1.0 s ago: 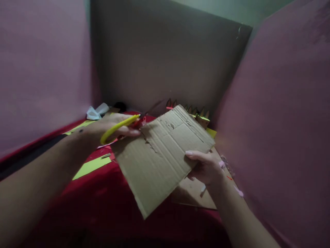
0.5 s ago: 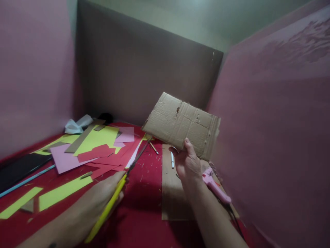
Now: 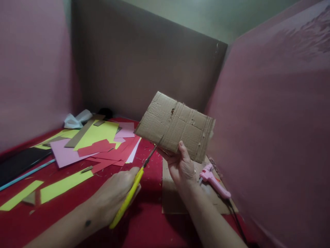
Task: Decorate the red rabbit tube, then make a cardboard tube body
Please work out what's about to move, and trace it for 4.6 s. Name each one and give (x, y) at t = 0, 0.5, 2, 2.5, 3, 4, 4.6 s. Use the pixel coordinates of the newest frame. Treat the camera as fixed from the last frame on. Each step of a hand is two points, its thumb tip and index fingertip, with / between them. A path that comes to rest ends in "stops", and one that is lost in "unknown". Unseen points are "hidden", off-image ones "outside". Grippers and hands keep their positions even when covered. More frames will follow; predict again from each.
right hand: (180, 141)/(180, 134) (178, 143)/(177, 137) (179, 143)/(176, 139) (178, 144)/(178, 139) (177, 143)/(175, 140) (177, 144)/(174, 143) (175, 145)/(172, 141)

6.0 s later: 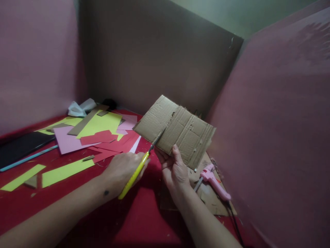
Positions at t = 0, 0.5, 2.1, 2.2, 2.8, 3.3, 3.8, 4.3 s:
scissors with yellow and red handles: (147, 155) (143, 153) hidden (96, 140) (113, 152) (119, 148) stops
wide brown cardboard sheet: (178, 132) (182, 136) (127, 123) (115, 126) stops
narrow printed cardboard piece: hidden (161, 146) (161, 146) (161, 146) (161, 145) (159, 138) (168, 142) (158, 150)
left hand: (145, 160)/(140, 165) (148, 161)/(139, 173) unknown
right hand: (174, 144)/(173, 141) (171, 143)/(170, 140) (123, 126)/(125, 133) (120, 134)/(122, 139) (163, 154)/(158, 148) (182, 141)/(182, 131) (168, 145)/(165, 139) (165, 156)/(161, 142)

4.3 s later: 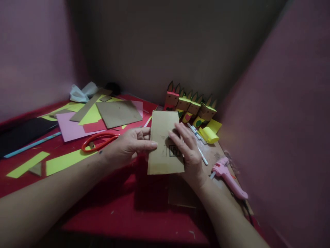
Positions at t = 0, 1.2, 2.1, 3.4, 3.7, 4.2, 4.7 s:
narrow printed cardboard piece: (166, 143) (168, 138) (168, 152) (171, 172) (169, 174) (170, 176) (169, 172)
left hand: (159, 145)/(165, 132) (160, 159)/(163, 154) (161, 149)/(156, 156) (157, 143)/(161, 137) (153, 138)/(155, 144) (156, 141)/(155, 149) (145, 129)/(144, 134)
right hand: (173, 148)/(169, 132) (169, 147)/(166, 145) (172, 144)/(170, 134) (167, 144)/(146, 164) (163, 147)/(146, 174) (161, 147)/(146, 171) (165, 147)/(147, 166)

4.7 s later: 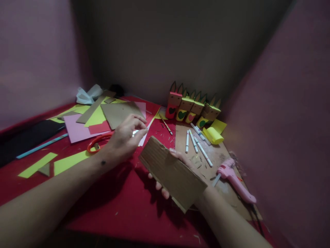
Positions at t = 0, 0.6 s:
left hand: (148, 129)/(147, 135) (160, 141)/(158, 145)

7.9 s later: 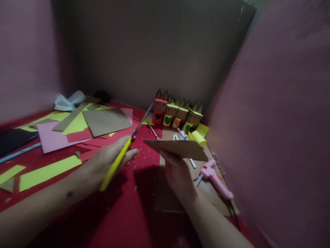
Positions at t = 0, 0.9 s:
narrow printed cardboard piece: (176, 149) (146, 159)
left hand: (135, 153)/(135, 152) (146, 154)/(138, 150)
right hand: (162, 151)/(166, 144) (140, 165)/(154, 137)

